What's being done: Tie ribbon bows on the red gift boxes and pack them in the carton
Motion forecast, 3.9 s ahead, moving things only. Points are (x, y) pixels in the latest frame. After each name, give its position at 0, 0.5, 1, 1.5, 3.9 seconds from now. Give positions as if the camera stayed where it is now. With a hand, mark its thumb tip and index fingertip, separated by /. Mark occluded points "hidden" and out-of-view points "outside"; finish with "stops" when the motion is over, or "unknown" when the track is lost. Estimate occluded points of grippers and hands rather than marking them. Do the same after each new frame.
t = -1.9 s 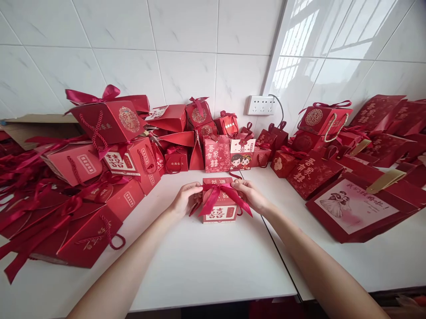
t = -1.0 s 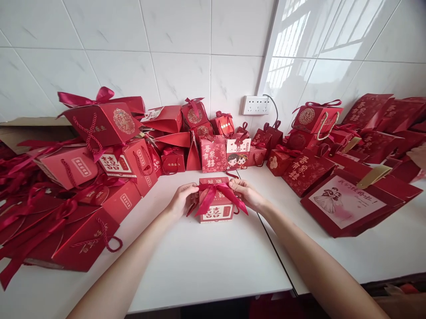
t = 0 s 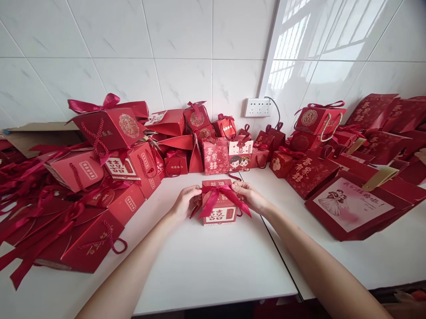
left hand: (203, 193)/(197, 198) (203, 193)/(197, 198) (203, 193)/(197, 198) (203, 193)/(197, 197) (185, 183)/(188, 188)

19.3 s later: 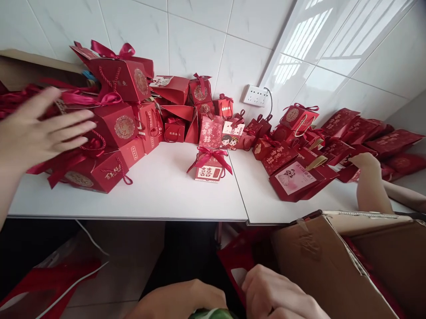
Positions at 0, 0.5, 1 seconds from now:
plastic drink bottle with green cap: (212, 315) (223, 278) (215, 267)
left hand: (150, 198)/(161, 201) (215, 312)/(217, 265) (205, 288)/(209, 248)

